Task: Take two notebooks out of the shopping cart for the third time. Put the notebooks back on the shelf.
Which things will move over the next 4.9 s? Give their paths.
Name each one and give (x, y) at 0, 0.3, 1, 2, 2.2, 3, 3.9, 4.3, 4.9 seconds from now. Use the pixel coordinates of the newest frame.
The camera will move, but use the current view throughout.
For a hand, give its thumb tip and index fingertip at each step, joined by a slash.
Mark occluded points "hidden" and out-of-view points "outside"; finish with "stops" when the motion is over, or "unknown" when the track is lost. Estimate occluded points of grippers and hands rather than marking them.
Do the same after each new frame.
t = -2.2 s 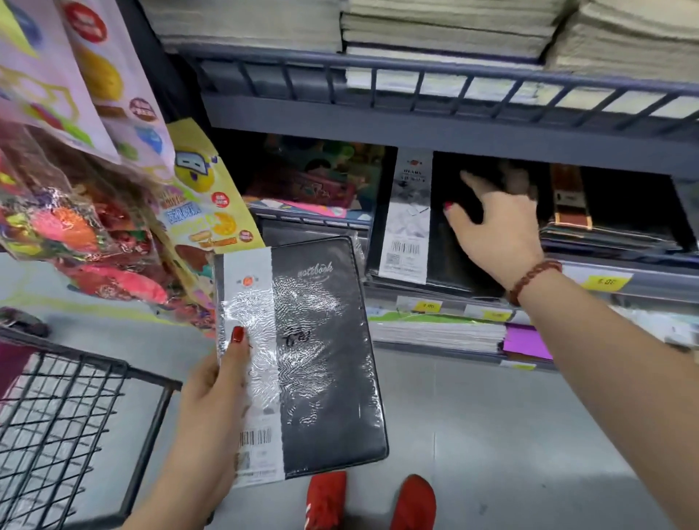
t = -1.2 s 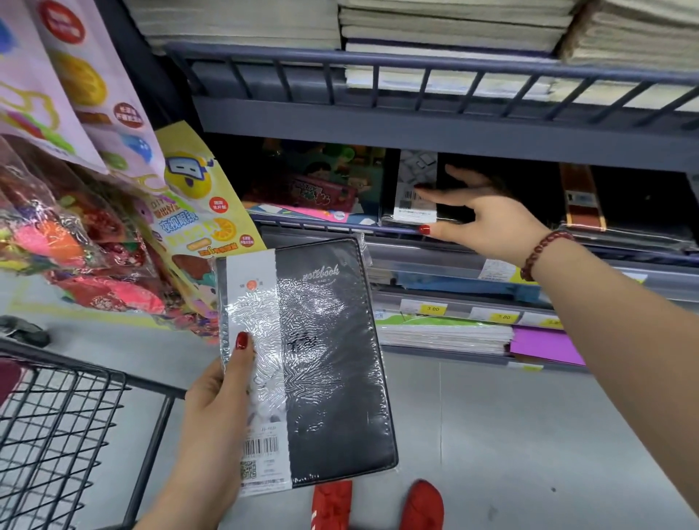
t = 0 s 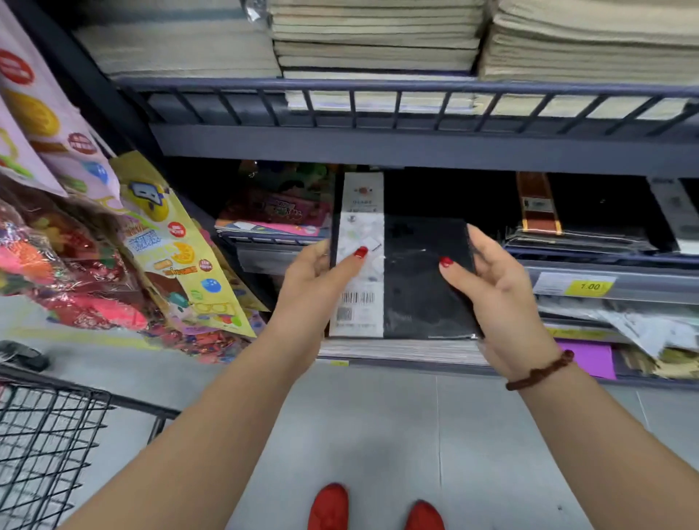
black notebook with white paper band: (402, 257) (412, 236) (408, 199) (423, 200) stops
left hand: (367, 253)/(360, 245) (374, 316)/(352, 241) (376, 220)/(361, 174) (248, 361)/(236, 282) outside unknown
right hand: (435, 267)/(448, 223) (417, 268)/(450, 202) (422, 225)/(436, 184) (391, 319)/(386, 244) (219, 468)/(214, 323) unknown

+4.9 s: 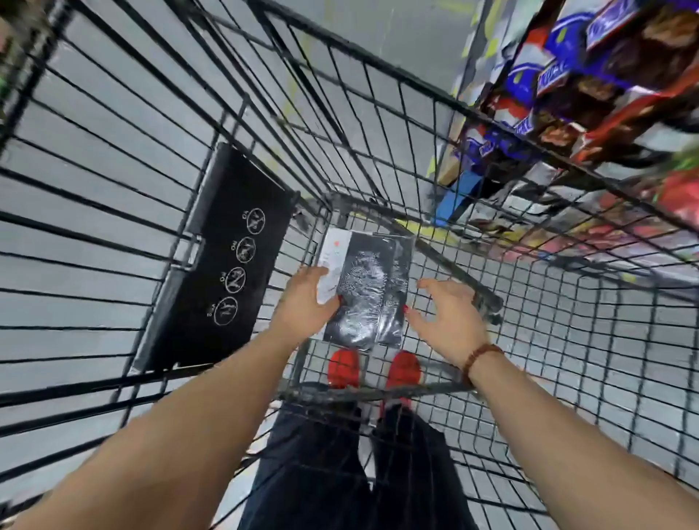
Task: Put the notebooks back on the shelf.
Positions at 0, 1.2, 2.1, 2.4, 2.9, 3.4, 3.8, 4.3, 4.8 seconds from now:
black diary in loose plastic wrap with white band: (364, 287) (372, 290) (373, 289) (373, 292) (375, 326) (594, 401) outside outside outside
black plastic-wrapped diary with white band: hidden hidden (471, 311) (485, 327) (572, 434) outside hidden hidden hidden
left hand: (336, 300)/(324, 273) (347, 297)/(329, 270) (378, 294)/(340, 288) (367, 295)/(341, 286) (347, 314)/(324, 277) (557, 364)/(585, 286) outside outside outside
right hand: (407, 306)/(417, 281) (400, 285)/(394, 282) (506, 305)/(495, 303) (524, 314)/(512, 312) (643, 414)/(632, 398) outside outside unknown

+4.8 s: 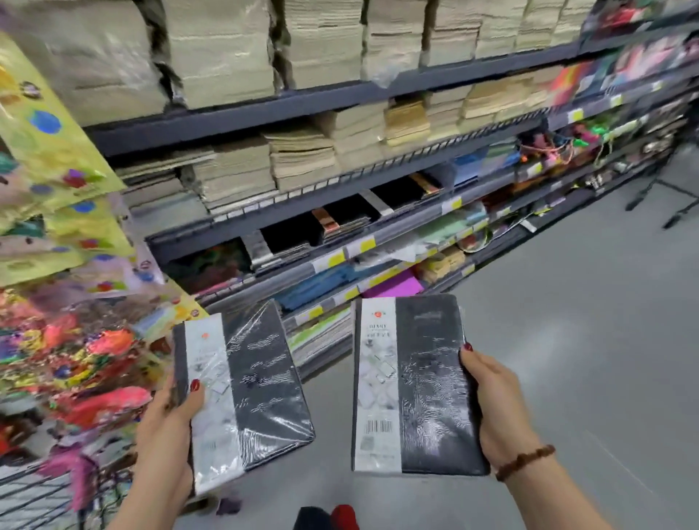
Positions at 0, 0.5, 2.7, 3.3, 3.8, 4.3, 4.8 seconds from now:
black diary in loose plastic wrap with white band: (242, 393) (253, 324) (275, 338) (287, 305) (289, 258) (282, 244) (278, 237)
black plastic-wrapped diary with white band: (417, 385) (345, 271) (280, 240) (277, 237) hidden hidden hidden
left hand: (207, 383)/(191, 353) (222, 330)/(189, 311) (250, 352)/(225, 334) (263, 313)/(241, 298) (287, 286)/(254, 272) (278, 265)/(248, 251) (273, 251)/(255, 258)
right hand: (453, 349)/(441, 355) (365, 248)/(356, 256) (291, 255)/(288, 237) (308, 282)/(302, 271) (308, 252)/(305, 238) (298, 262)/(300, 231) (289, 247)/(294, 215)

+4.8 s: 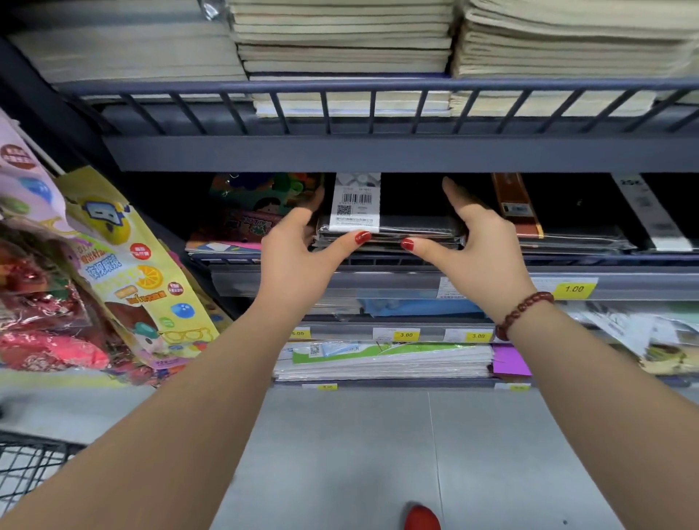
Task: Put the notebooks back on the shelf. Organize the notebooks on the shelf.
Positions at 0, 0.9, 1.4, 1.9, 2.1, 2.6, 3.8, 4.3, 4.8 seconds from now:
left hand: (366, 232)/(333, 228) (504, 394)/(487, 261) outside outside outside outside outside outside (675, 256)/(653, 232)
right hand: (405, 236)/(448, 170) outside outside outside outside outside outside outside outside

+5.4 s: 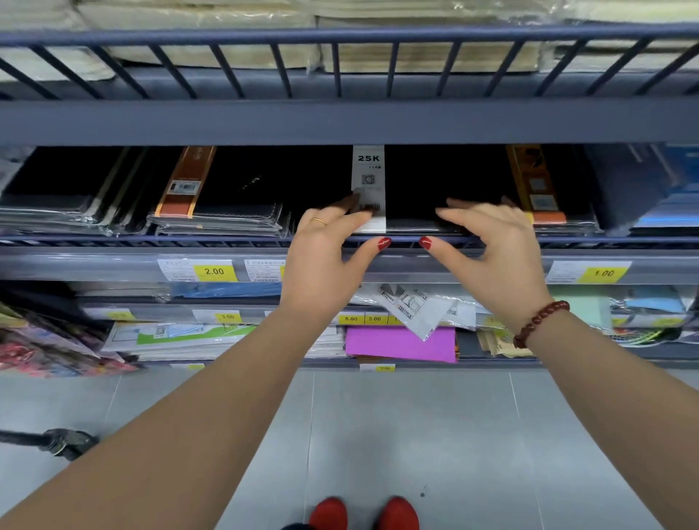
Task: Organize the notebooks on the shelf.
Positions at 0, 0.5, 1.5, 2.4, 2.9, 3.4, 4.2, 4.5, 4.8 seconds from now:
black diary in loose plastic wrap with white band: (60, 184) (60, 184) (60, 184) (60, 184) (60, 184) (60, 184) (75, 178) (84, 176) (78, 174)
left hand: (378, 239)/(366, 211) (199, 232)/(178, 197) (208, 211)/(182, 166) (205, 221)/(175, 173) (191, 210)/(175, 206) (151, 262)/(145, 214) (13, 215)/outside (32, 212)/(4, 227) (36, 210)/outside
right hand: (425, 238)/(435, 211) (267, 254)/(290, 198) (248, 226)/(300, 203) (242, 208)/(298, 208) (264, 205)/(288, 191) (253, 253)/(272, 181) (70, 230)/(118, 228) (89, 217)/(117, 229) (91, 210)/(119, 226)

